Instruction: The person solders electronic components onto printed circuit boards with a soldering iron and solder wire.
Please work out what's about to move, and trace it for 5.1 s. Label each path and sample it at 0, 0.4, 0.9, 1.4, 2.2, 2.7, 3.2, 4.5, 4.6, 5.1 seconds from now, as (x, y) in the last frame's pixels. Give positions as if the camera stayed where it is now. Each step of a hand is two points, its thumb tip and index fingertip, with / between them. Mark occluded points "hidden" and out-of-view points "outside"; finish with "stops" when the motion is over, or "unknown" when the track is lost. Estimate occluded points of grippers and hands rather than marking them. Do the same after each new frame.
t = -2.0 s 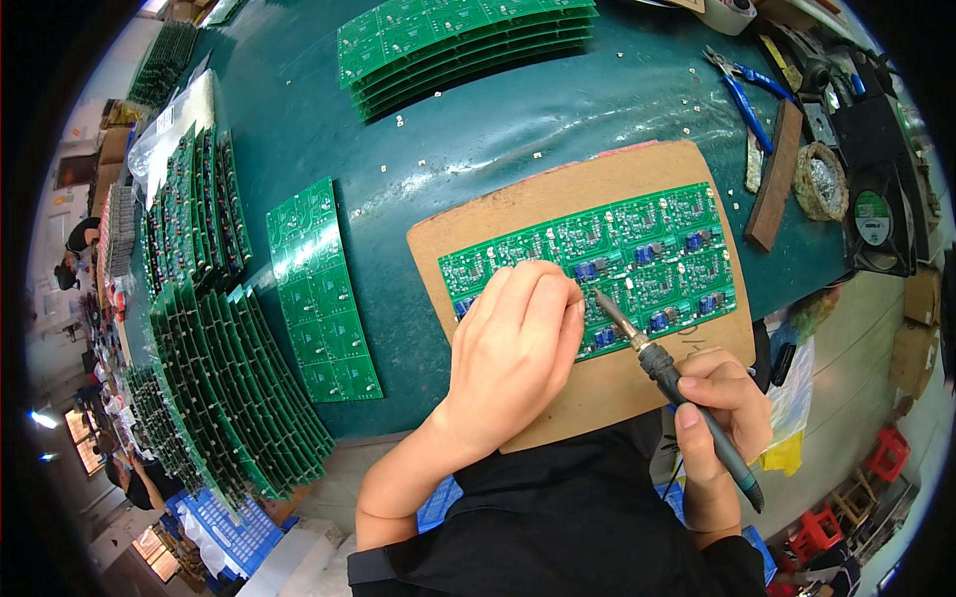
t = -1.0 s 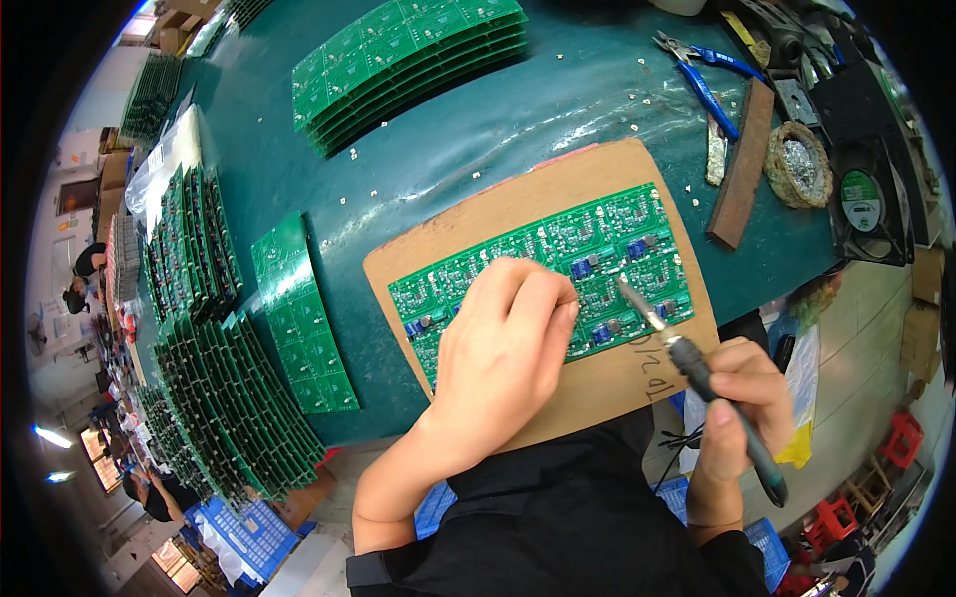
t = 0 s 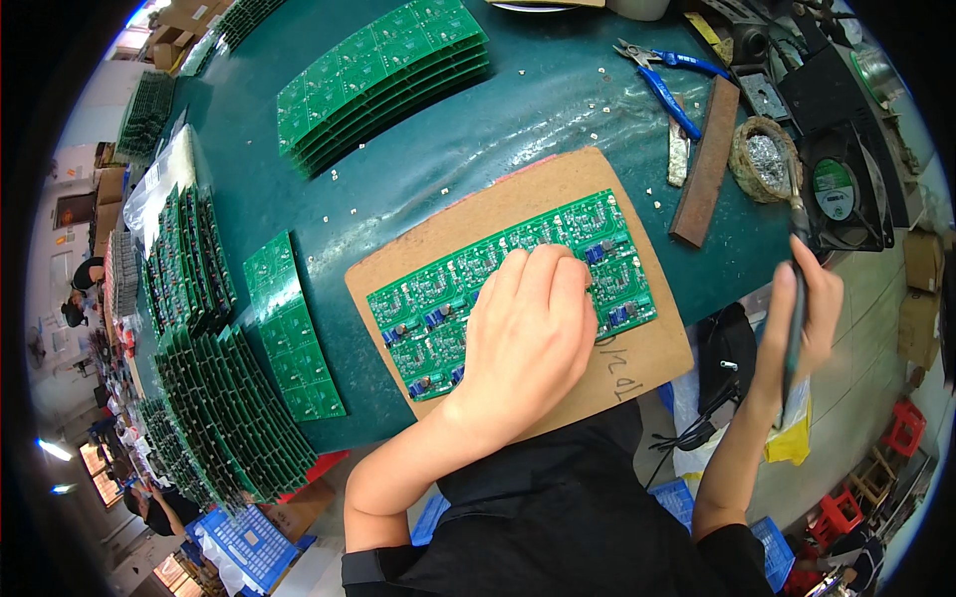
soldering iron: (799, 276) (793, 317) (772, 305) (746, 348) outside outside (713, 108) (545, 355) (506, 372) (469, 363)
green circuit board panel: (512, 293) (503, 314) (259, 336) (281, 333) stops
green circuit board panel: (376, 66) (376, 66) (376, 66) (376, 66) hidden hidden (493, 209) (518, 293) stops
cardboard pad with red foam backing: (520, 301) (520, 301) (520, 301) (510, 306) (358, 53) (356, 48) (536, 263) (518, 303) stops
left hand: (574, 293)/(578, 285) (460, 294)/(440, 277) (274, 338)/(271, 342) (363, 329)/(350, 297) (276, 125)/(288, 119) (275, 129)/(289, 124) (357, 302)/(332, 275) (352, 317)/(356, 304) (362, 308)/(359, 303) (372, 306)/(366, 306)
right hand: (780, 273)/(789, 244) (776, 327)/(773, 291) (755, 307)/(750, 275) (687, 382)/(734, 368) outside outside (681, 164)/(704, 149) (555, 392)/(550, 336) (513, 395)/(506, 350) (472, 376)/(457, 342)

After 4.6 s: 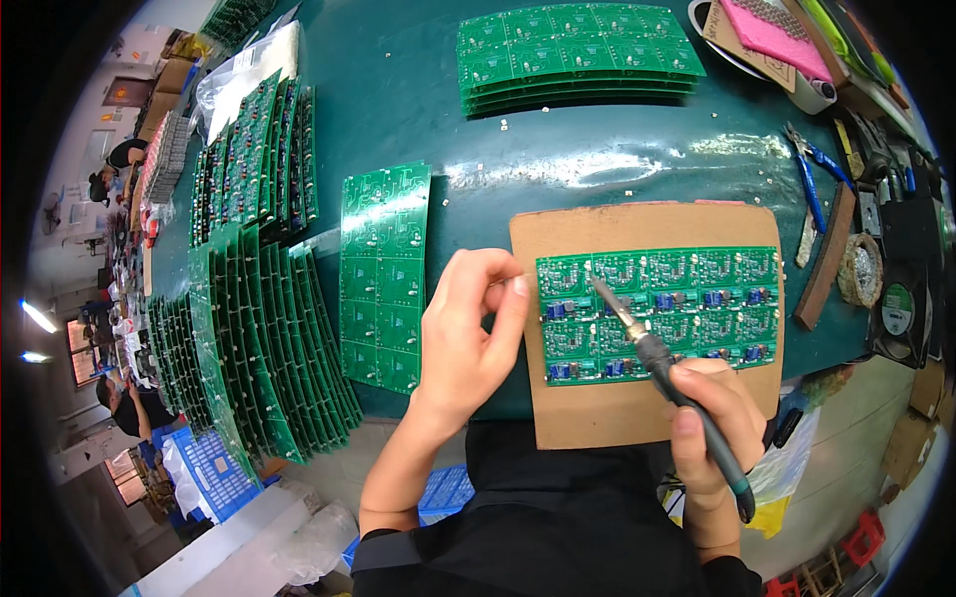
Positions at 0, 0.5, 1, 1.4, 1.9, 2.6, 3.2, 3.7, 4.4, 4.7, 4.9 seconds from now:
soldering iron: (675, 387) (634, 369) (624, 370) (646, 378) (683, 369) (728, 366) (772, 364) (766, 357) (797, 353) (813, 360) (863, 348)
thin solder wire: (508, 279) (515, 276) (519, 277) (517, 286) (592, 267) (650, 262) (678, 259) (700, 258) (741, 258) (722, 271) (706, 281)
left hand: (517, 276)/(516, 270) (520, 277)/(517, 275) (524, 277)/(522, 274) (524, 285)/(521, 278) (579, 273)/(580, 265) (631, 270)/(635, 258) (649, 274)/(650, 264) (684, 261)/(684, 248) (728, 261)/(730, 247) (728, 263)/(731, 255) (722, 264)/(726, 255)
right hand: (673, 409)/(683, 367) (629, 381)/(630, 346) (620, 385)/(619, 348) (644, 392)/(649, 354) (674, 382)/(680, 346) (726, 381)/(730, 349) (775, 384)/(776, 351) (767, 370)/(767, 341) (801, 365)/(799, 340) (820, 374)/(819, 345) (849, 352)/(856, 331)

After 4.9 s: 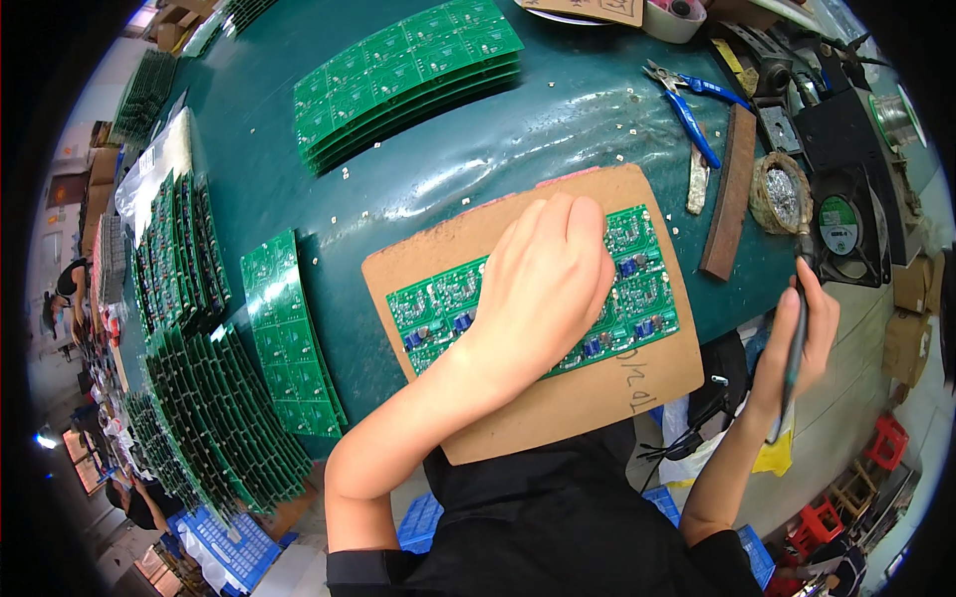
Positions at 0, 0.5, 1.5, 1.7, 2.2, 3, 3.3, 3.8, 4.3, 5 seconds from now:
soldering iron: (805, 284) (721, 307) (716, 314) (711, 312) (548, 452) (564, 437) (570, 431) (563, 428) (615, 418) (671, 404)
thin solder wire: (558, 269) (491, 324) (438, 371) (425, 372) (423, 363) (422, 359) (444, 356) (475, 343) (521, 324) (571, 310)
left hand: (590, 241)/(587, 231) (474, 325)/(472, 319) (430, 374)/(428, 367) (413, 375)/(409, 367) (415, 368)/(413, 369) (413, 362)/(411, 361) (435, 358)/(429, 352) (464, 347)/(458, 342) (508, 331)/(504, 324) (556, 319)/(554, 310)
right hand: (789, 293)/(793, 266) (723, 323)/(719, 292) (723, 331)/(716, 296) (717, 325)/(712, 293) (556, 472)/(551, 443) unknown

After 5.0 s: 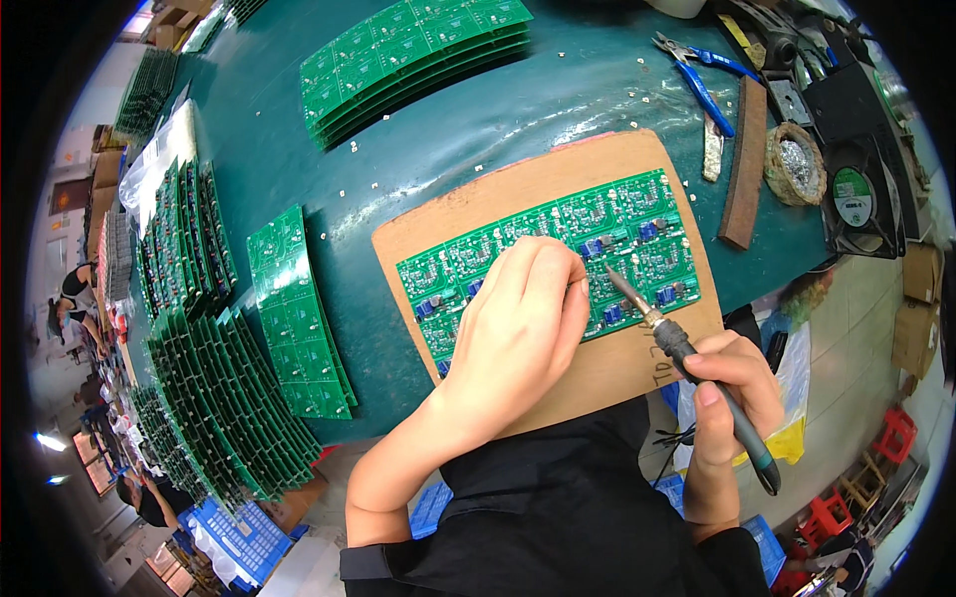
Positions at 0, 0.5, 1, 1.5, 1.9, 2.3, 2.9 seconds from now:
soldering iron: (696, 372) (739, 359) (740, 348) (818, 278) (746, 338) (826, 273) (829, 323)
green circuit board panel: (553, 273) (553, 273) (553, 273) (553, 273) (553, 273) (553, 273) (458, 265)
thin solder wire: (589, 276) (601, 276) (648, 255) (649, 253) (650, 251) hidden hidden
left hand: (573, 286)/(572, 276) (579, 285)/(581, 275) (633, 266)/(633, 252) (630, 267)/(633, 254) (633, 258)/(632, 246) (634, 260)/(635, 249) (424, 306)/(399, 317)
right hand: (700, 386)/(694, 358) (744, 381)/(737, 351) (745, 363)/(736, 338) (811, 281)/(810, 259) (755, 350)/(747, 330) (810, 273)/(810, 251) (823, 322)/(815, 278)

